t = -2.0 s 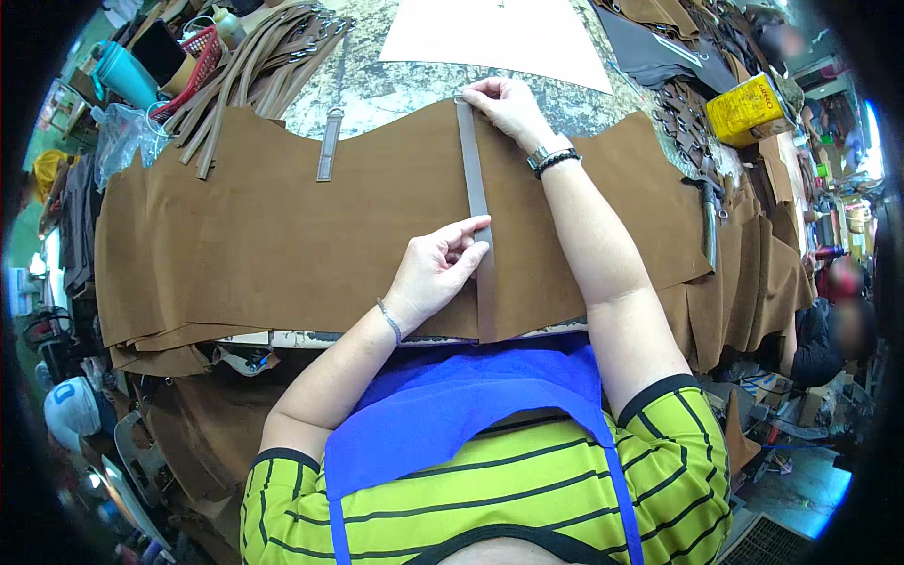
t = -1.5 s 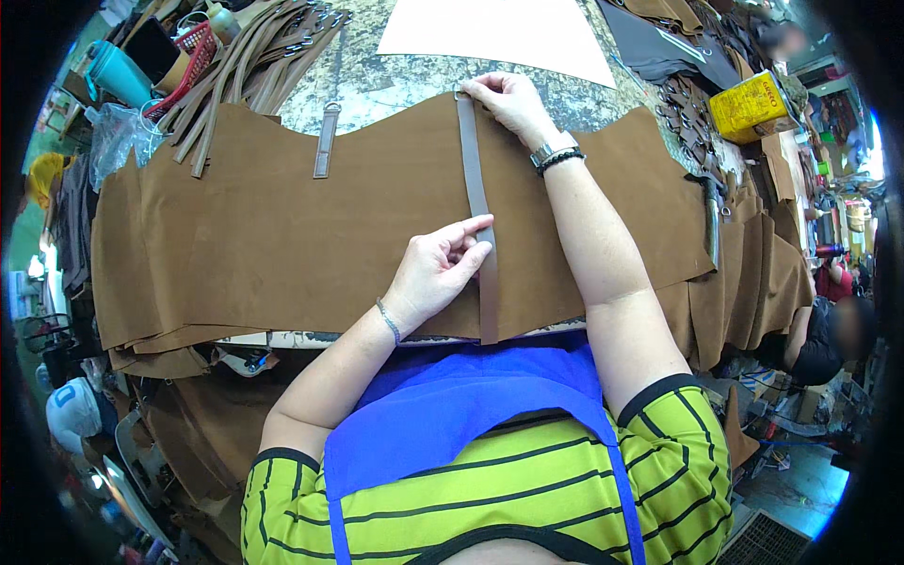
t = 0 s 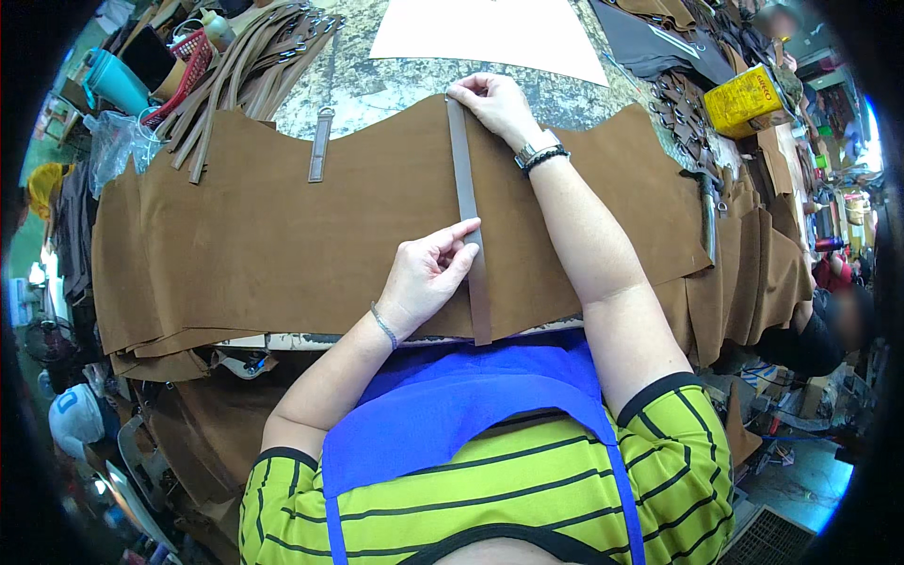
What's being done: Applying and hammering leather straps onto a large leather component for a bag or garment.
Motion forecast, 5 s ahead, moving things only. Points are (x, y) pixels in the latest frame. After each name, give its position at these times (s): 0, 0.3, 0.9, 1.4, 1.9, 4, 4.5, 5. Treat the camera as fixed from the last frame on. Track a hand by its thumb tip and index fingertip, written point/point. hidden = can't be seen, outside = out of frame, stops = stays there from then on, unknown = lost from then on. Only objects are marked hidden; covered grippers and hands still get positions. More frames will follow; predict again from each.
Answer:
left hand: (471, 251)/(474, 224) (470, 251)/(474, 225) (468, 252)/(473, 226) (469, 252)/(472, 224) (469, 251)/(475, 226) (473, 252)/(477, 222) (440, 152)/(450, 122) (450, 154)/(453, 121)

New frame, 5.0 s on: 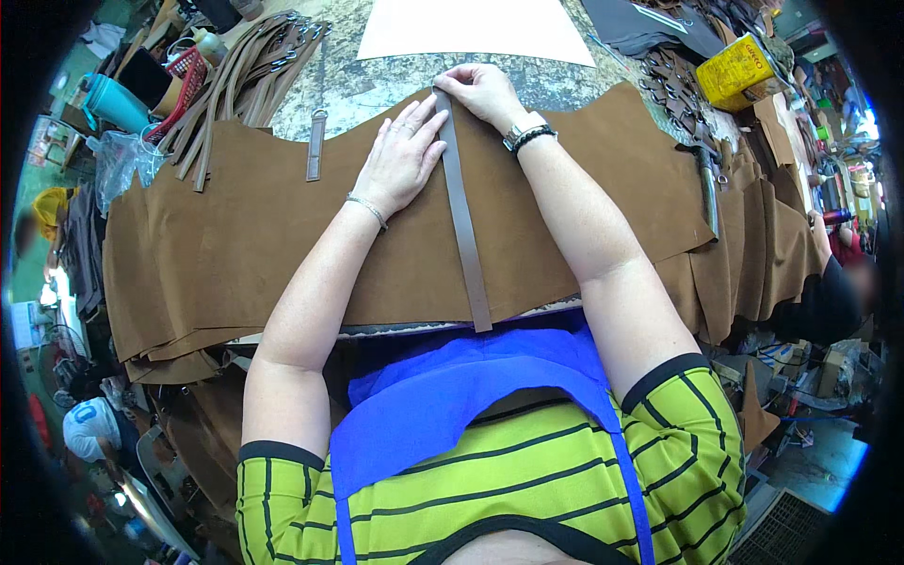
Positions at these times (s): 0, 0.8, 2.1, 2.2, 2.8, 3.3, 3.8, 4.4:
right hand: (437, 80)/(442, 81) (443, 76)/(441, 76) (496, 319)/(486, 313) (495, 317)/(486, 311) (436, 296)/(450, 221) unknown

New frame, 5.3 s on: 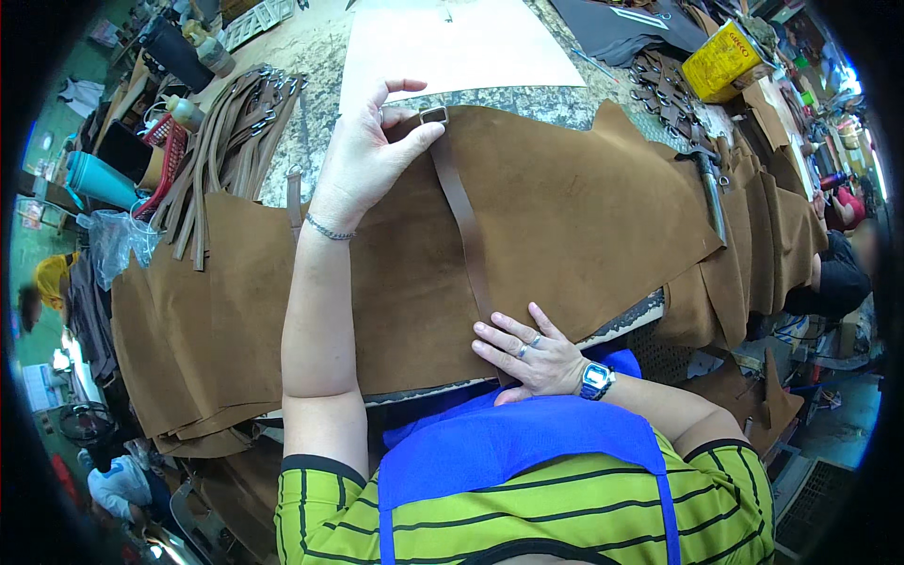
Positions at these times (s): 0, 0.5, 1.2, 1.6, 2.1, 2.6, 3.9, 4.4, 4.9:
long leather strap with buckle: (473, 247) (472, 251) (474, 250) (475, 277) (476, 277) (476, 277) (463, 239) (468, 258) (483, 301)
large brown leather panel: (444, 250) (443, 253) (444, 253) (446, 281) (447, 279) (447, 279) (434, 248) (448, 277) (448, 277)
left hand: (436, 130)/(422, 92) (440, 130)/(435, 110) (441, 125)/(437, 106) (443, 159)/(439, 134) (454, 192)/(436, 143) (464, 247)/(461, 198) (475, 279)/(464, 221) (475, 345)/(465, 247) unknown

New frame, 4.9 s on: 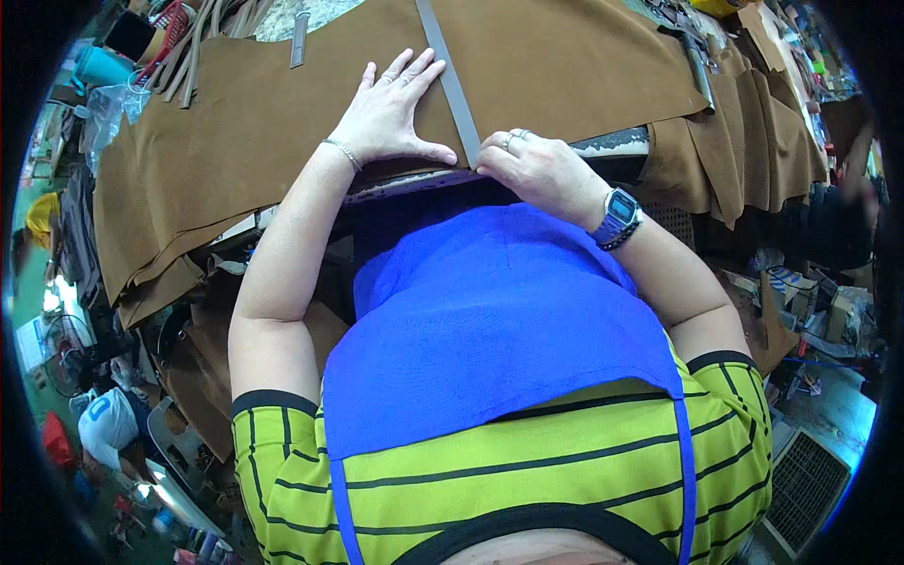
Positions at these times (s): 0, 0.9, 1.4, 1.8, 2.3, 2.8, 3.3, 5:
claw hammer: (696, 64) (696, 59) (672, 9) (464, 9) (507, 110) (619, 57) (681, 29) (681, 29)
right hand: (490, 174)/(492, 165) (686, 67)/(700, 60) (655, 7)/(656, 7) (489, 31)/(497, 23) (540, 150)/(543, 126) (635, 87)/(635, 69) (653, 44)/(671, 40) (386, 236)/(357, 214)

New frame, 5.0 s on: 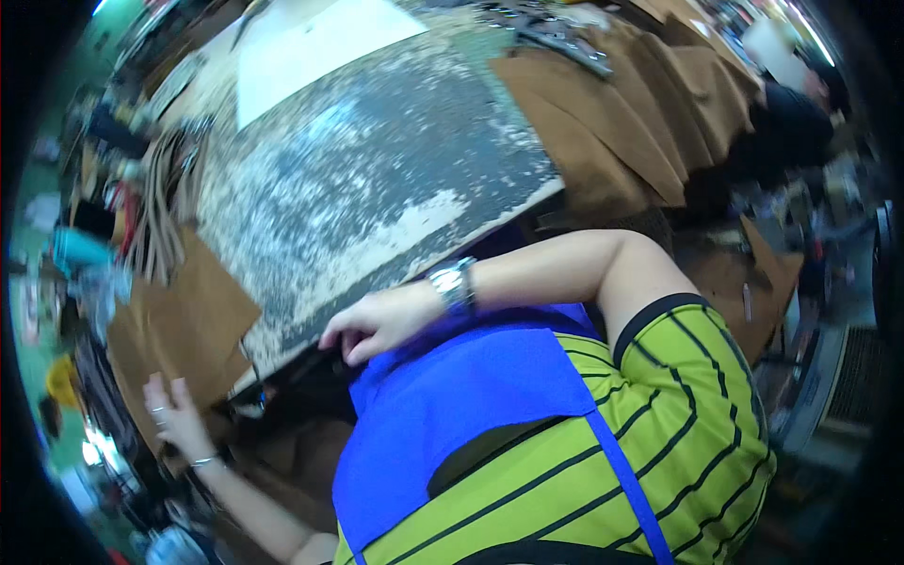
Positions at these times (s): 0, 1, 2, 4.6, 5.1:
large brown leather panel: hidden (665, 58) (430, 151) (339, 211) (346, 214)
left hand: (175, 382)/(154, 377) (400, 258)/(381, 226) (233, 291)/(275, 247) (169, 330)/(164, 334) (178, 279)/(170, 291)
right hand: (356, 360)/(329, 347) (694, 4)/(688, 5) (323, 241)/(304, 219) (566, 88)/(572, 89) (534, 74)/(550, 73)

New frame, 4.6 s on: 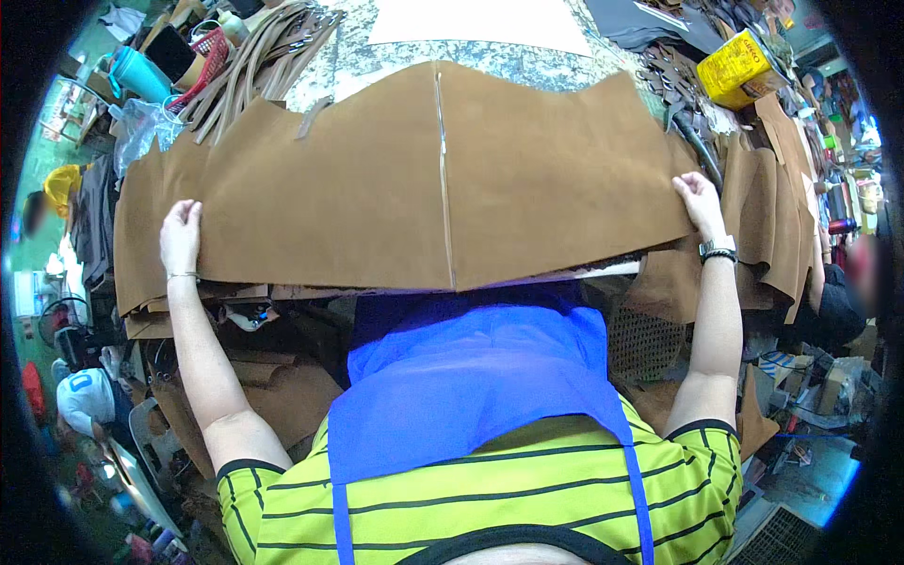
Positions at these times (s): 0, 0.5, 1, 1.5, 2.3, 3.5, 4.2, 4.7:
long leather strap with buckle: hidden hidden hidden hidden (218, 69) (538, 232) (467, 222) (457, 222)
long leather strap with buckle: hidden hidden hidden hidden (225, 72) (373, 153) (297, 87) (297, 87)
left hand: (194, 201)/(187, 201) (228, 155)/(214, 162) (229, 155)/(217, 162) (242, 131)/(231, 136) (238, 7)/(248, 17) (387, 185)/(403, 174) (451, 159)/(459, 143) (469, 172)/(482, 166)
right hand: (676, 177)/(680, 179) (657, 149)/(669, 154) (665, 147)/(675, 154) (665, 148)/(676, 153) (657, 135)/(671, 122) (539, 230)/(512, 221) (465, 253)/(454, 242) (484, 159)/(480, 148)

